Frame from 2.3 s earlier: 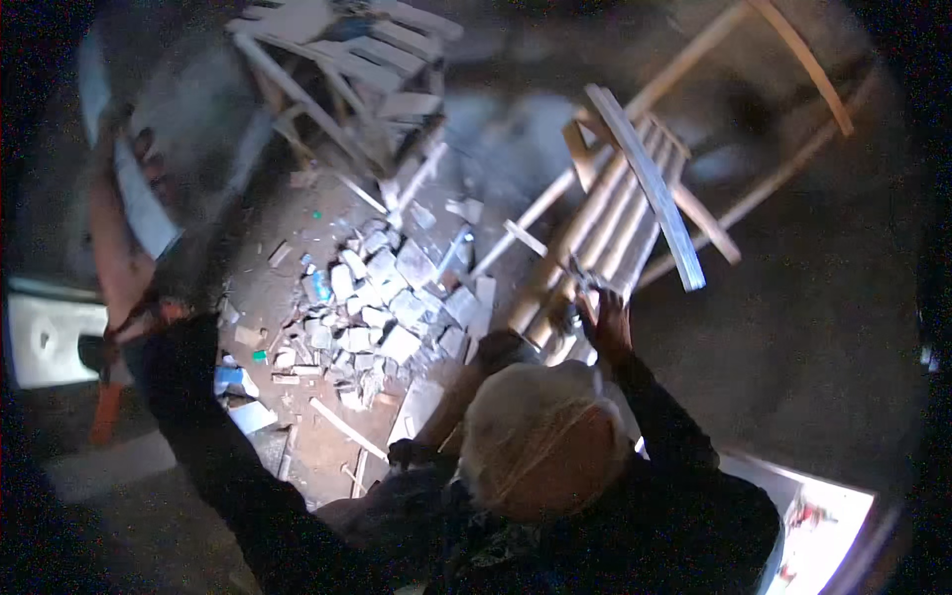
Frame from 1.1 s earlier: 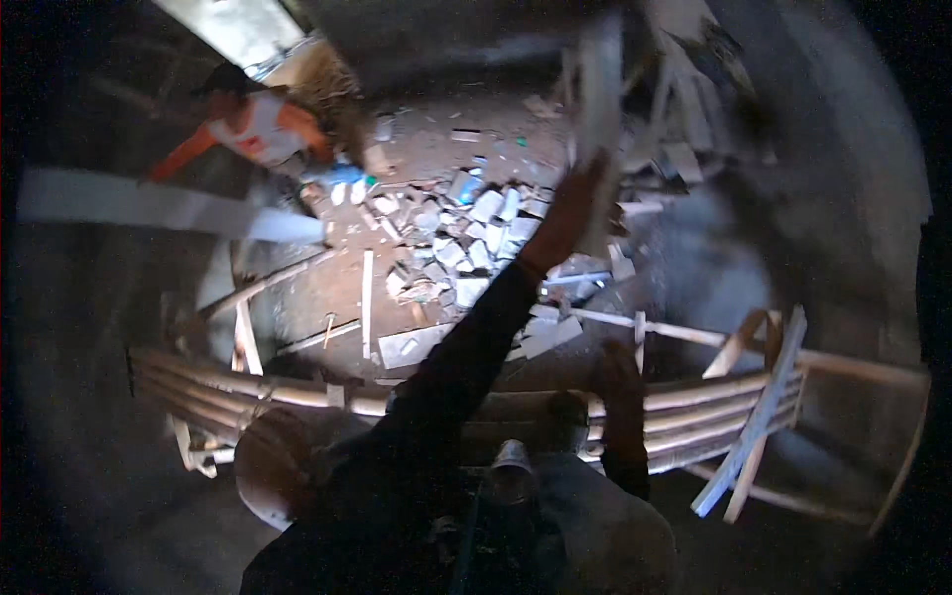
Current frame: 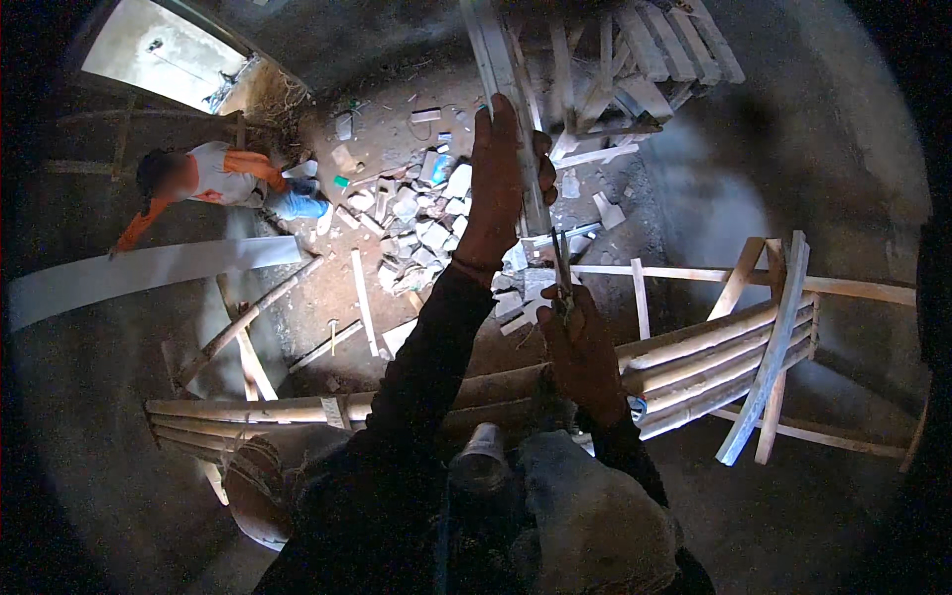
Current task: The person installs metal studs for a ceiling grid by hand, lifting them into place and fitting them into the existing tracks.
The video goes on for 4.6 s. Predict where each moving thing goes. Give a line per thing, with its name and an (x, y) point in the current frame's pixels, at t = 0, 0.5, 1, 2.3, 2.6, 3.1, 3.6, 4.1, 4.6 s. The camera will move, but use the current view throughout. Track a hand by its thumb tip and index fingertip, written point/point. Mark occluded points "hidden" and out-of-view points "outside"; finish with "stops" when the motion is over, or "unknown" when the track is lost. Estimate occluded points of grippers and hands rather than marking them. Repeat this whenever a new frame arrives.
silver metal stud: (500, 82) (514, 88) (521, 93) (521, 94) (519, 93) (551, 99) (555, 99) (526, 102) (533, 106)
tin snips: (562, 283) (559, 286) (563, 286) (561, 284) (555, 279) (555, 288) (549, 294) (587, 411) (565, 307)
left hand: (503, 103)/(524, 124) (521, 108)/(544, 124) (540, 119)/(553, 124) (514, 103)/(539, 124) (527, 116)/(527, 118) (559, 139)/(539, 123) (550, 127)/(555, 127) (505, 114)/(555, 123) (509, 121)/(558, 129)
right hand: (540, 310)/(547, 294) (541, 306)/(545, 290) (542, 300)/(548, 282) (538, 300)/(548, 284) (541, 295)/(560, 278) (538, 299)/(552, 300) (532, 321)/(534, 299) (583, 403)/(575, 385) (545, 340)/(546, 318)

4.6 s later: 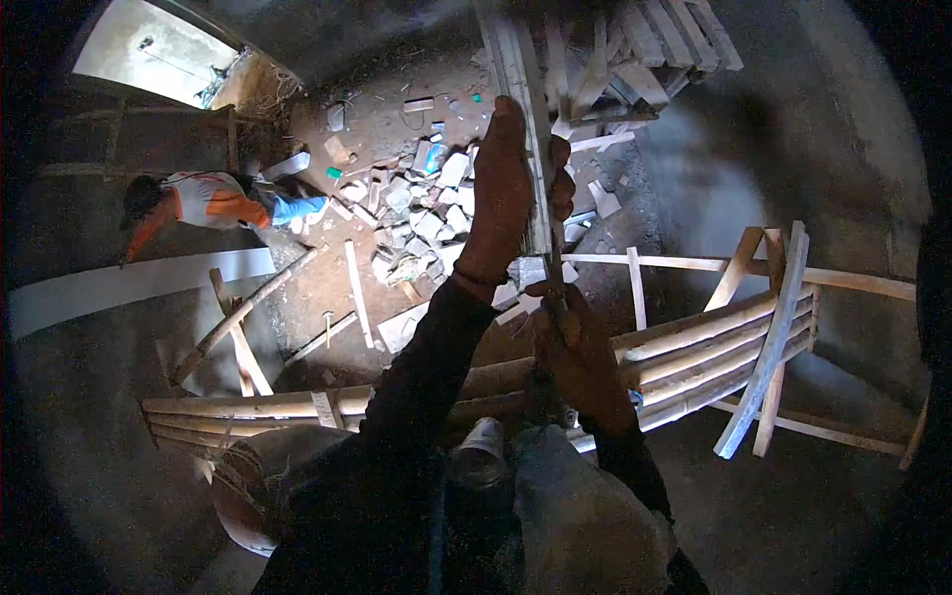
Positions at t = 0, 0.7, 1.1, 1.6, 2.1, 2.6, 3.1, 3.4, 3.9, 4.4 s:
left hand: (493, 102)/(546, 110) (495, 99)/(539, 114) (500, 95)/(542, 117) (504, 101)/(540, 129) (518, 103)/(550, 128) (497, 85)/(549, 101) (514, 88)/(522, 110) (523, 93)/(520, 110) (523, 94)/(519, 111) (537, 99)/(520, 104)
right hand: (536, 328)/(537, 306) (531, 307)/(534, 290) (530, 299)/(538, 286) (530, 296)/(538, 286) (528, 307)/(537, 280) (531, 301)/(534, 288) (529, 293)/(532, 277) (532, 292)/(535, 278) (531, 311)/(532, 285) (533, 319)/(533, 284)

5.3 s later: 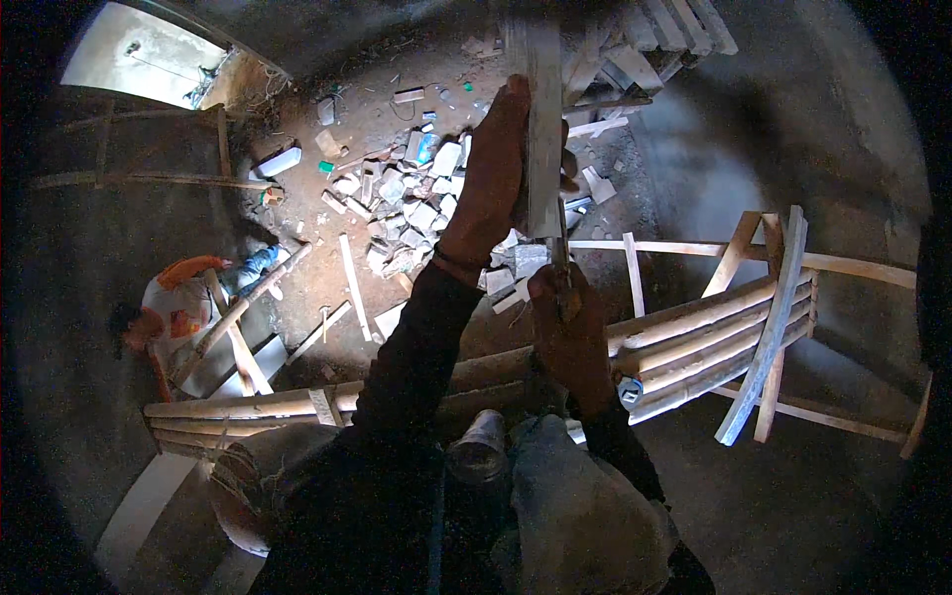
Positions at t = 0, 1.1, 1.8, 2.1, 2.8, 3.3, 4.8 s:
silver metal stud: (540, 77) (506, 70) (529, 70) (524, 69) (510, 65) stops
tin snips: (562, 274) (546, 277) (558, 276) (558, 275) (551, 278) (532, 276) (552, 274)
left hand: (516, 78)/(547, 101) (512, 81)/(519, 101) (544, 85)/(539, 94) (533, 88)/(537, 101) (521, 77)/(515, 90) (538, 80)/(517, 95) (531, 80)/(518, 85)
right hand: (534, 285)/(542, 278) (521, 288)/(530, 280) (533, 281)/(542, 275) (529, 295)/(535, 275) (526, 288)/(531, 274) (507, 294)/(516, 272) (529, 300)/(527, 273)

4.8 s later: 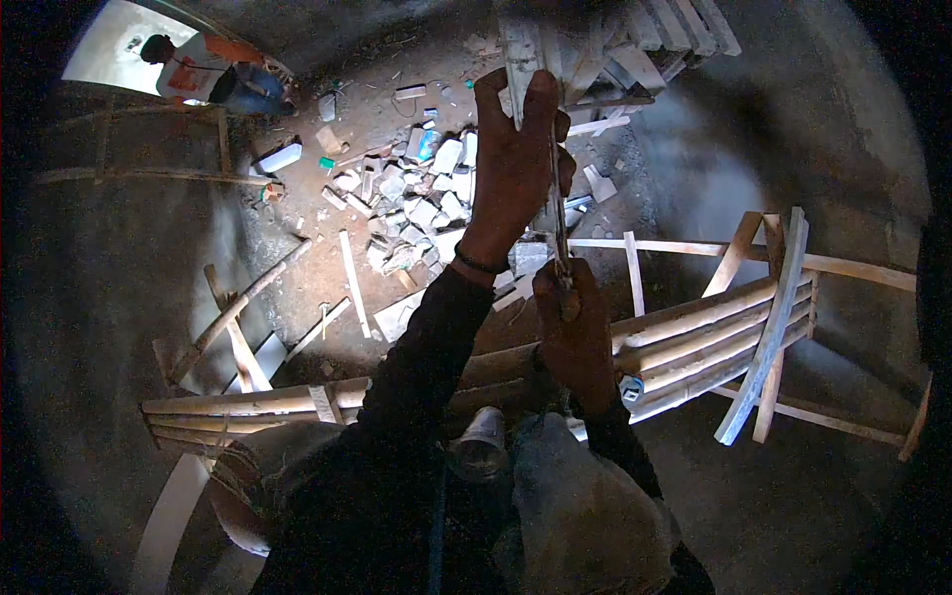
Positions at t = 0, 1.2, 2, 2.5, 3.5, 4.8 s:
silver metal stud: (530, 65) (561, 73) (568, 93) (585, 104) (530, 105) (492, 118)
tin snips: (564, 272) (641, 322) (705, 356) stops
left hand: (548, 79)/(532, 84) (564, 84)/(556, 91) (575, 119)/(565, 124) (594, 134)/(576, 122) (569, 126)/(540, 116) (530, 115)/(510, 117)
right hand: (538, 297)/(537, 271) (615, 341)/(614, 326) (589, 259)/(611, 227) (591, 260)/(593, 244) (571, 252)/(588, 231) (582, 241)/(622, 237)

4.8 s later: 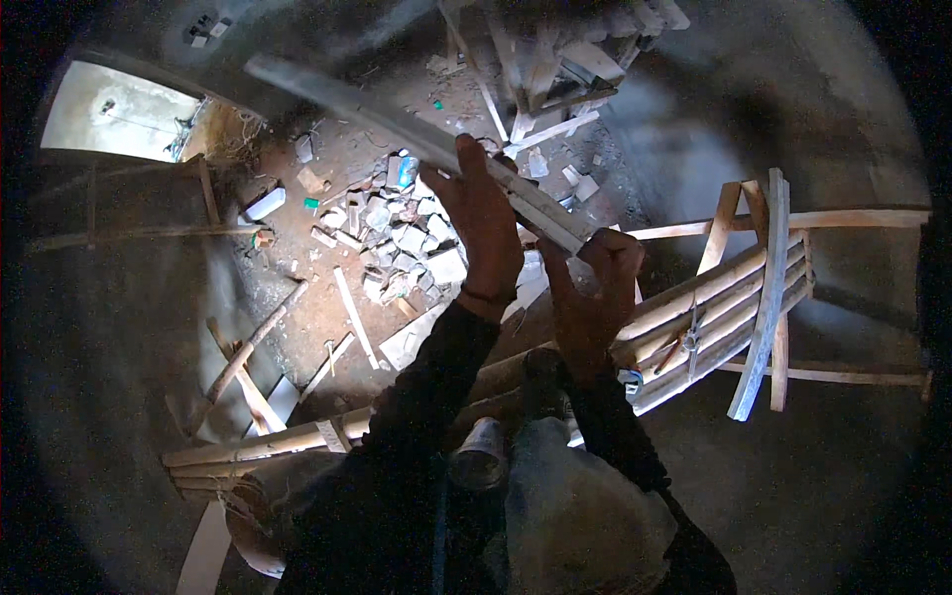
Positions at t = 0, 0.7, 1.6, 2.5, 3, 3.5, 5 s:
silver metal stud: (431, 146) (435, 229) hidden hidden hidden hidden hidden
left hand: (466, 136)/(451, 141) (507, 188)/(454, 170) (593, 8)/outside unknown
right hand: (539, 248)/(578, 237) (563, 199)/(574, 188) outside unknown

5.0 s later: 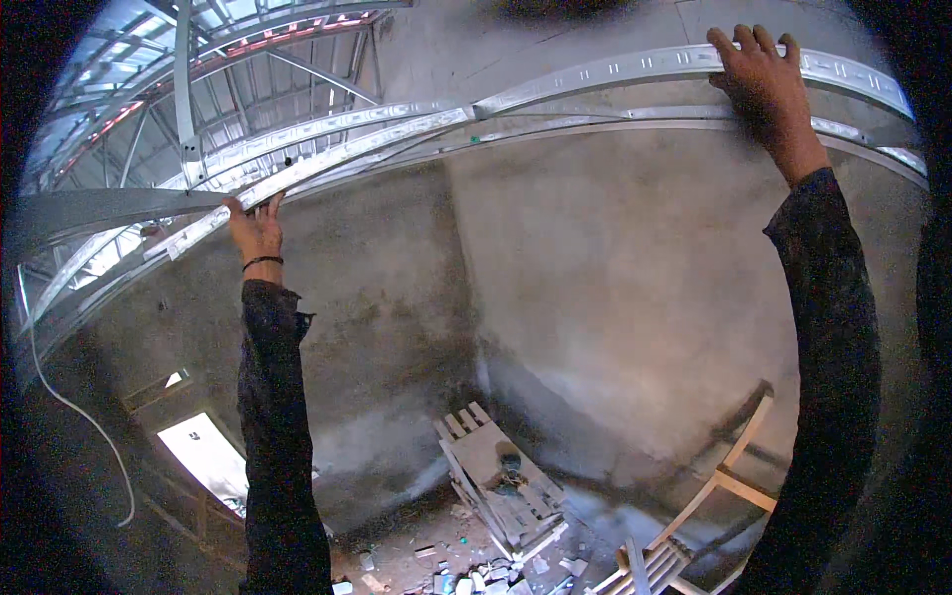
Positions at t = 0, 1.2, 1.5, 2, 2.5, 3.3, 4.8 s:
silver metal stud: (309, 168) (326, 282) (286, 319) (253, 328) (252, 255) (295, 156) (305, 159)
left hand: (225, 192)/(239, 184) (196, 318)/(213, 311) (164, 342)/(181, 344) (132, 344)/(153, 346) (149, 288)/(170, 270) (256, 153)/(245, 175) (258, 157)/(262, 156)
right hand: (731, 71)/(717, 27) (622, 151)/(633, 139) (507, 251)/(521, 257) (488, 262)/(509, 261) (550, 146)/(577, 109) (715, 67)/(733, 30) (716, 71)/(735, 32)

